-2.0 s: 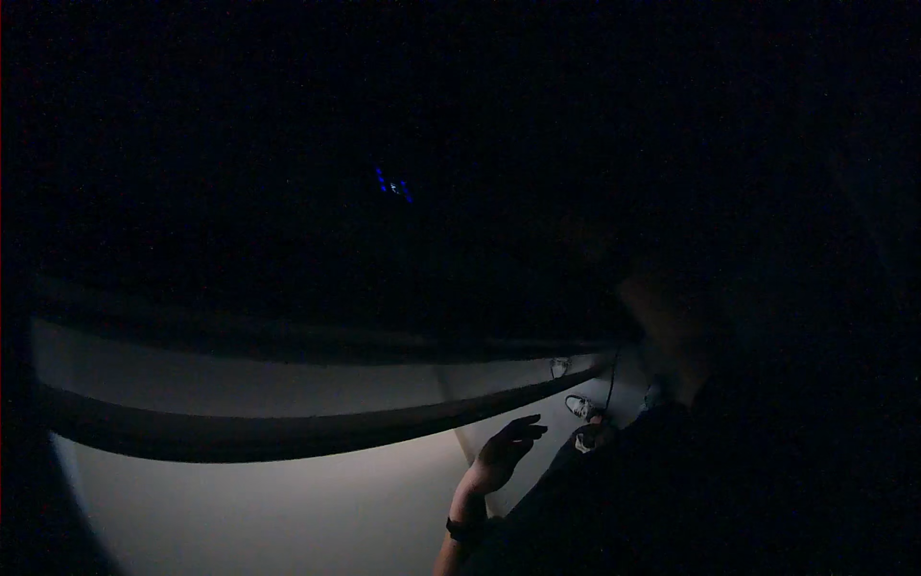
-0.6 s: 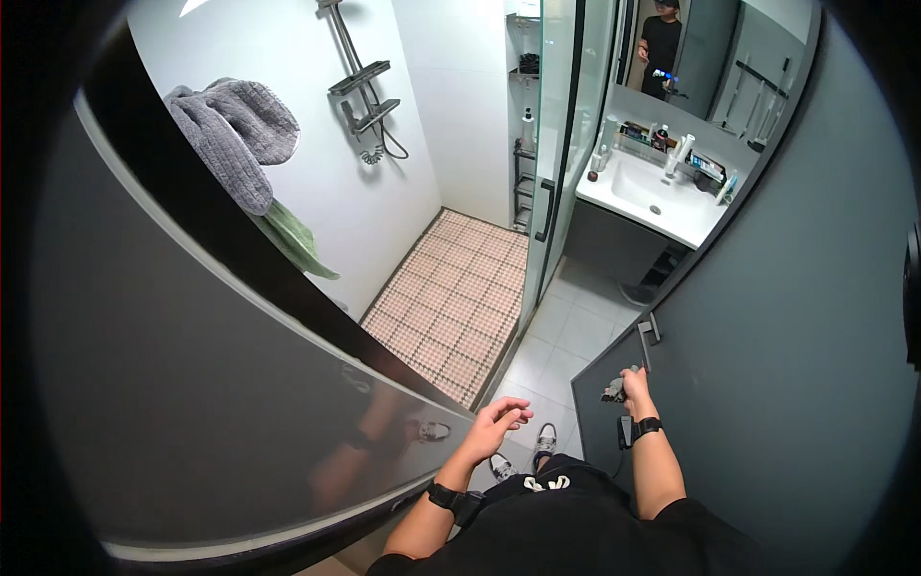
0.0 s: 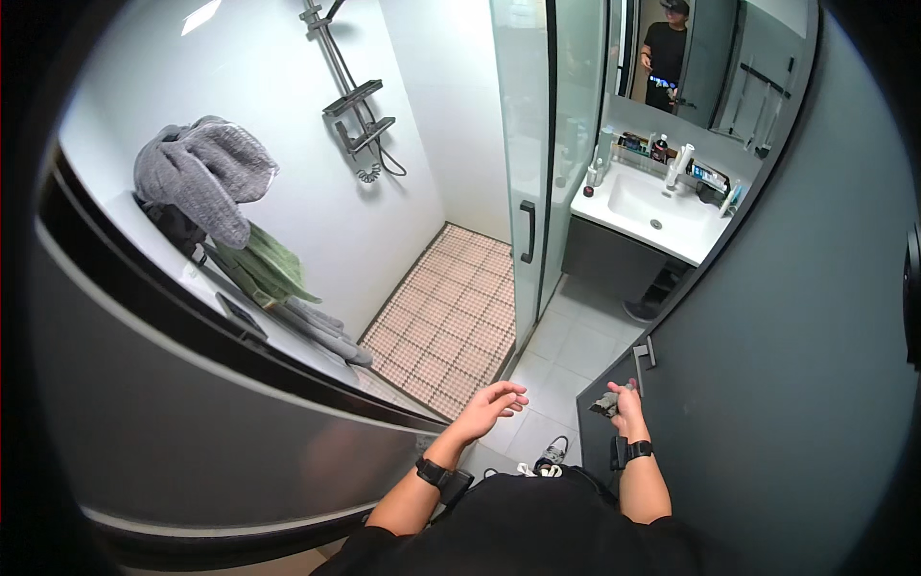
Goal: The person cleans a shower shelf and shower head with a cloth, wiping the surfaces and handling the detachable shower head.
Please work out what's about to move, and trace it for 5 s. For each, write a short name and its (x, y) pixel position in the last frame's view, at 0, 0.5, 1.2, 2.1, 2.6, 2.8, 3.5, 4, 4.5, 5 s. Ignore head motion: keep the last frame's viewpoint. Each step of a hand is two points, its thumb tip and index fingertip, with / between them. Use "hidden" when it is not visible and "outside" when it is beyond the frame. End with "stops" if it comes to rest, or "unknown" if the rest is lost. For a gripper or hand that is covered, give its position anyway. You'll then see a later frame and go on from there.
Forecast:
small grey-green cleaning cloth: (606, 405) (631, 375) hidden (614, 292) (539, 325) (501, 325) (380, 297) (394, 211) (466, 220) (481, 240)
dark grey door with lever handle: (784, 346) (784, 346) (818, 361) (772, 260) hidden hidden hidden hidden hidden hidden
left hand: (513, 395)/(524, 392) (587, 354)/(593, 352) (762, 317)/(761, 289) (639, 286)/(642, 294) (463, 338)/(466, 350) (437, 342)/(444, 349) (351, 339)/(357, 337) (347, 284)/(353, 285) (356, 247)/(362, 248) (363, 258)/(368, 260)
right hand: (614, 387)/(630, 377) (639, 358)/(638, 356) (688, 353)/(681, 352) (610, 288)/(610, 276) (525, 329)/(527, 330) (494, 329)/(489, 332) (371, 295)/(373, 291) (392, 207)/(397, 202) (467, 214)/(475, 213) (481, 237)/(491, 233)

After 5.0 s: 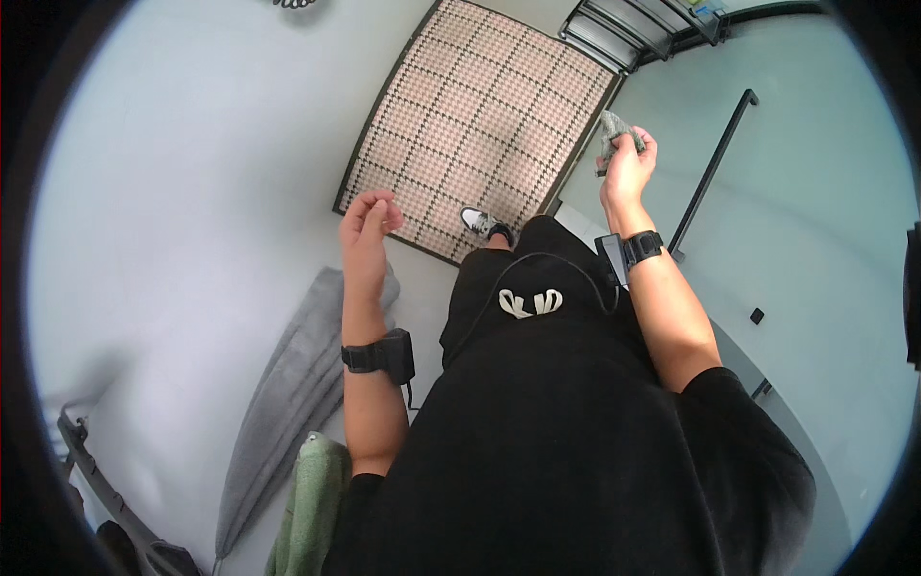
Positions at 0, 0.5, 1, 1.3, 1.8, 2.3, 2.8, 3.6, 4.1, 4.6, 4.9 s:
small grey-green cleaning cloth: (614, 137) (619, 132) (665, 141) (591, 105) (261, 120) outside hidden outside outside hidden outside
left hand: (380, 201)/(391, 195) (413, 204)/(423, 199) (391, 180)/(401, 177) (382, 174)/(389, 167) (251, 130)/(256, 124) (240, 41)/(255, 37) (259, 16)/(272, 11) (292, 32)/(301, 26) (303, 29)/(311, 22) (291, 29)/(301, 23) (282, 34)/(293, 26)
right hand: (620, 137)/(632, 127) (622, 134)/(634, 119) (666, 142)/(685, 132) (605, 106)/(612, 89) (248, 95)/(258, 94) outside unknown

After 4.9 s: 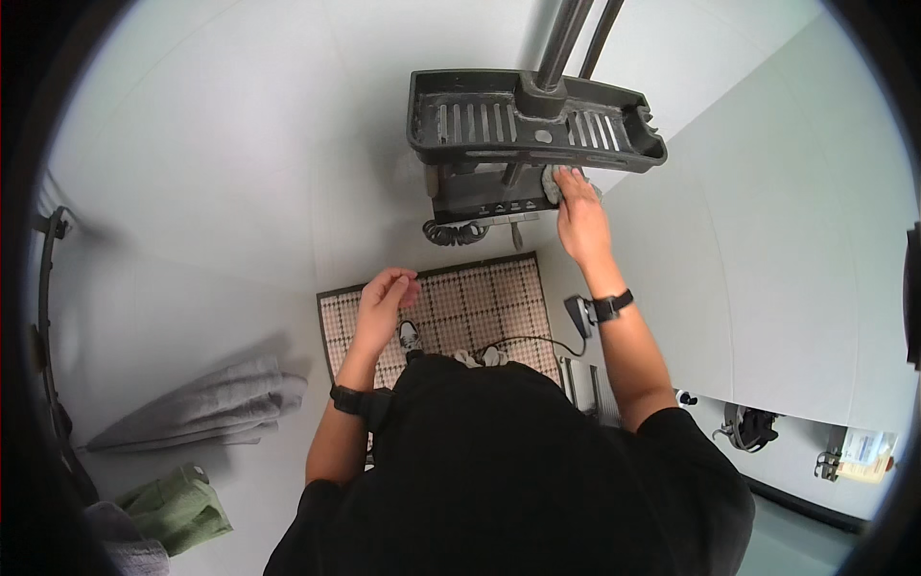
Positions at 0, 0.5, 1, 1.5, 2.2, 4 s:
small grey-green cleaning cloth: (557, 183) (535, 181) (543, 185) (538, 188) (546, 183) (546, 186)
left hand: (403, 278)/(414, 277) (406, 277)/(417, 276) (404, 271)/(415, 271) (403, 272)/(413, 271) (399, 269)/(406, 261) (437, 258)/(434, 213)
right hand: (566, 203)/(553, 175) (541, 194)/(535, 169) (547, 204)/(540, 178) (546, 214)/(534, 185) (548, 199)/(541, 175) (547, 207)/(546, 180)

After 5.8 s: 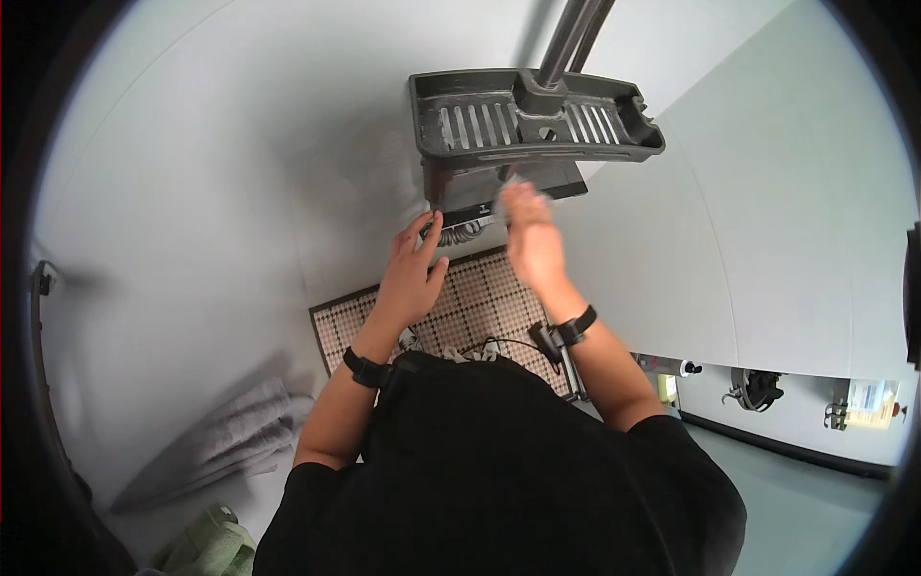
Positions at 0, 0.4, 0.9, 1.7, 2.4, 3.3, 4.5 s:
small grey-green cleaning cloth: (514, 194) (546, 183) (533, 189) (479, 204) (474, 212) (508, 222) (521, 219)
left hand: (444, 262)/(439, 216) (442, 262)/(440, 215) (442, 262)/(438, 215) (433, 269)/(425, 216) (437, 262)/(426, 215) (448, 192)/(423, 160) (437, 204)/(413, 165)
right hand: (527, 221)/(517, 188) (546, 210)/(538, 179) (532, 218)/(525, 188) (480, 236)/(472, 206) (474, 232)/(472, 215) (506, 237)/(511, 222) (512, 228)/(516, 220)

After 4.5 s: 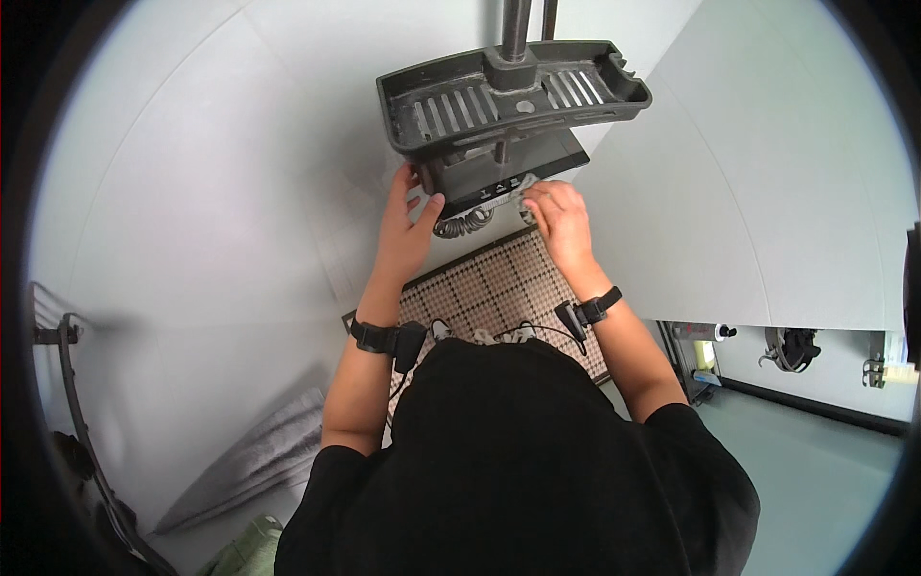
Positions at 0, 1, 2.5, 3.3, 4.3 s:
small grey-green cleaning cloth: (528, 197) (590, 165) (552, 161) (538, 171) (384, 229)
dark handheld shower sprayer with coiled hose: (427, 177) (427, 179) (346, 258) (376, 247) (356, 256)
left hand: (440, 195)/(411, 161) (440, 185)/(413, 156) (370, 242)/(368, 252) (403, 239)/(403, 252) (378, 266)/(403, 226)
right hand: (521, 208)/(523, 199) (581, 166)/(585, 164) (554, 181)/(536, 163) (551, 179)/(532, 161) (430, 245)/(380, 224)

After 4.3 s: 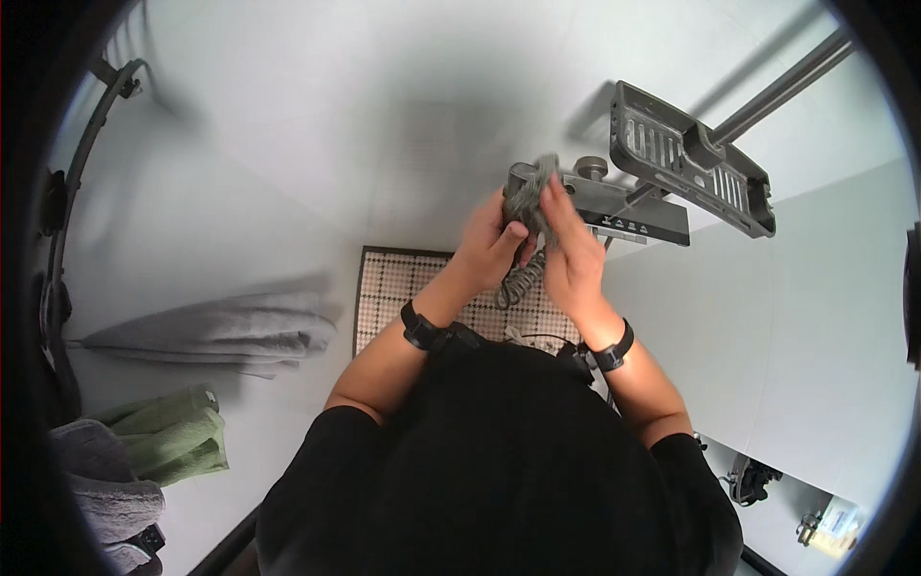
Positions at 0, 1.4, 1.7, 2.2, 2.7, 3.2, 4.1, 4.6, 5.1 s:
small grey-green cleaning cloth: (534, 193) (553, 254) (572, 249) (577, 243) (589, 252) (577, 246) (568, 227) (661, 278) (665, 264)
dark handheld shower sprayer with coiled hose: (515, 199) (521, 270) (533, 268) (533, 258) (552, 261) (539, 267) (525, 247) (553, 228) (605, 193)
left hand: (518, 220)/(538, 200) (550, 293)/(547, 277) (549, 286)/(560, 265) (552, 270)/(552, 271) (574, 279)/(576, 276) (567, 286)/(556, 277) (553, 267)/(545, 238) (558, 244)/(563, 222) (595, 203)/(611, 211)
right hand: (559, 232)/(540, 187) (601, 274)/(566, 236) (592, 272)/(592, 249) (611, 272)/(598, 238) (615, 275)/(608, 241) (606, 270)/(590, 232) (597, 261)/(583, 218) (690, 253)/(667, 257) (681, 234)/(668, 245)

